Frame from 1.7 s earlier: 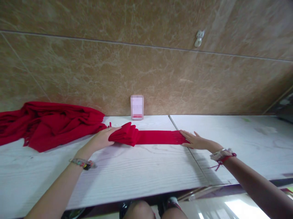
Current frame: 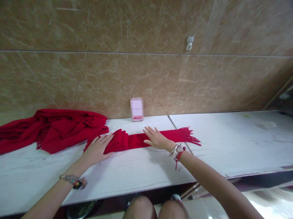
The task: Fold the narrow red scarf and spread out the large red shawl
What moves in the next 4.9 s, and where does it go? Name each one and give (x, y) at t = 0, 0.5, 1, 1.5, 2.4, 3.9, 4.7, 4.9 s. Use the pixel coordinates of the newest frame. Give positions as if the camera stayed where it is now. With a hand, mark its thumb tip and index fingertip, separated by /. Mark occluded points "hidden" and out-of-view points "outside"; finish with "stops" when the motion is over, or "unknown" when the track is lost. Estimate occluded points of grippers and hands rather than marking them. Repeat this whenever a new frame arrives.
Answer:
narrow red fringed scarf: (135, 141) (137, 140) (132, 141) (138, 139) (140, 139) (137, 143) (126, 147) (119, 148)
left hand: (111, 150)/(114, 136) (111, 148)/(113, 136) (111, 148)/(112, 136) (111, 148)/(111, 136) (106, 147)/(103, 136) (70, 157)/(82, 145) (86, 161)/(88, 144) (108, 154)/(110, 142)
right hand: (144, 142)/(143, 132) (161, 139)/(157, 134) (135, 142)/(133, 134) (178, 136)/(173, 133) (113, 149)/(111, 137) (146, 149)/(145, 137) (132, 150)/(131, 138) (120, 153)/(121, 142)

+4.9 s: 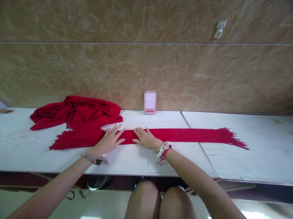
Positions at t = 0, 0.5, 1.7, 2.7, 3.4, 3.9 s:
narrow red fringed scarf: (132, 136) (142, 136) (148, 136) (132, 138) (119, 138) (136, 137)
left hand: (122, 139)/(124, 130) (126, 140)/(129, 133) (142, 140)/(145, 132) (124, 142)/(121, 133) (92, 131)/(94, 124) (70, 134)/(69, 132)
right hand: (134, 140)/(134, 131) (211, 137)/(203, 135) (210, 139)/(203, 136) (132, 142)/(131, 133) (123, 137)/(122, 134) (89, 139)/(89, 132)

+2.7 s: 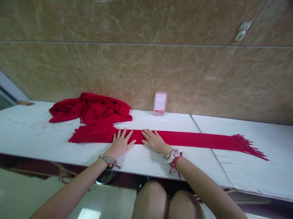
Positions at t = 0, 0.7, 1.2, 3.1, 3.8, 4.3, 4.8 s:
narrow red fringed scarf: (141, 137) (129, 136) (145, 137) (153, 136) (159, 136) (149, 136) (153, 137)
left hand: (134, 141)/(131, 132) (106, 128)/(106, 121) (85, 129)/(83, 127) (94, 119)/(87, 114) (93, 142)/(87, 129) unknown
right hand: (142, 141)/(141, 133) (133, 136)/(132, 133) (102, 135)/(102, 128) (203, 125)/(211, 126) (234, 127)/(245, 128) (229, 134)/(237, 135) (227, 137)/(233, 138)

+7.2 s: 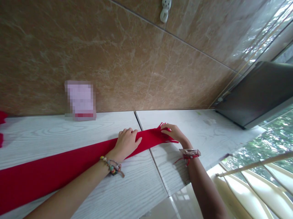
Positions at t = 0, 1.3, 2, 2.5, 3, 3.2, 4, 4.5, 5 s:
left hand: (139, 137)/(137, 134) (130, 133)/(131, 127) unknown
right hand: (162, 131)/(159, 131) (155, 128)/(153, 127) (167, 124)/(162, 122) (168, 123)/(165, 121) (166, 124)/(164, 124) (161, 123)/(157, 122) (161, 128)/(157, 128) stops

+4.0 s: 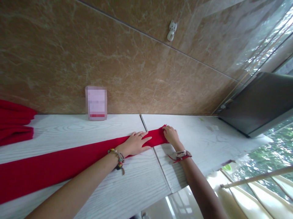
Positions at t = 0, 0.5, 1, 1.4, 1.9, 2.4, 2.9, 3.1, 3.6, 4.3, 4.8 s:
right hand: (165, 131)/(161, 130) (164, 131)/(158, 130) (164, 131)/(160, 130) (165, 131)/(159, 129) (166, 132)/(160, 130) (167, 132)/(161, 130) (165, 132)/(160, 130) (165, 131)/(161, 129) (158, 132)/(153, 128) (160, 132)/(156, 129) (166, 140)/(161, 131)

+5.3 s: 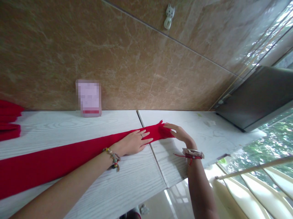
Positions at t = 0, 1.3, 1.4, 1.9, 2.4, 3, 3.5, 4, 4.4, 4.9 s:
narrow red fringed scarf: (86, 150) (86, 150) (86, 150) (86, 150) (82, 151) (63, 154) (47, 155) (49, 154) (47, 154) (52, 154)
left hand: (147, 145)/(153, 140) (133, 149)/(151, 144) (134, 149)/(151, 144) (142, 164)/(150, 142) (143, 165)/(149, 142) (104, 156)/(113, 144) (65, 151)/(98, 145) (49, 167)/(95, 149) (55, 167)/(96, 148) (76, 162)/(100, 149)
right hand: (169, 131)/(161, 127) (166, 137)/(161, 137) (164, 132)/(160, 132) (158, 130)/(154, 126) (150, 130)/(145, 126) (149, 131)/(145, 128) (149, 130)/(146, 128) (150, 130)/(146, 127) (111, 141)/(106, 132) (119, 144)/(112, 138)

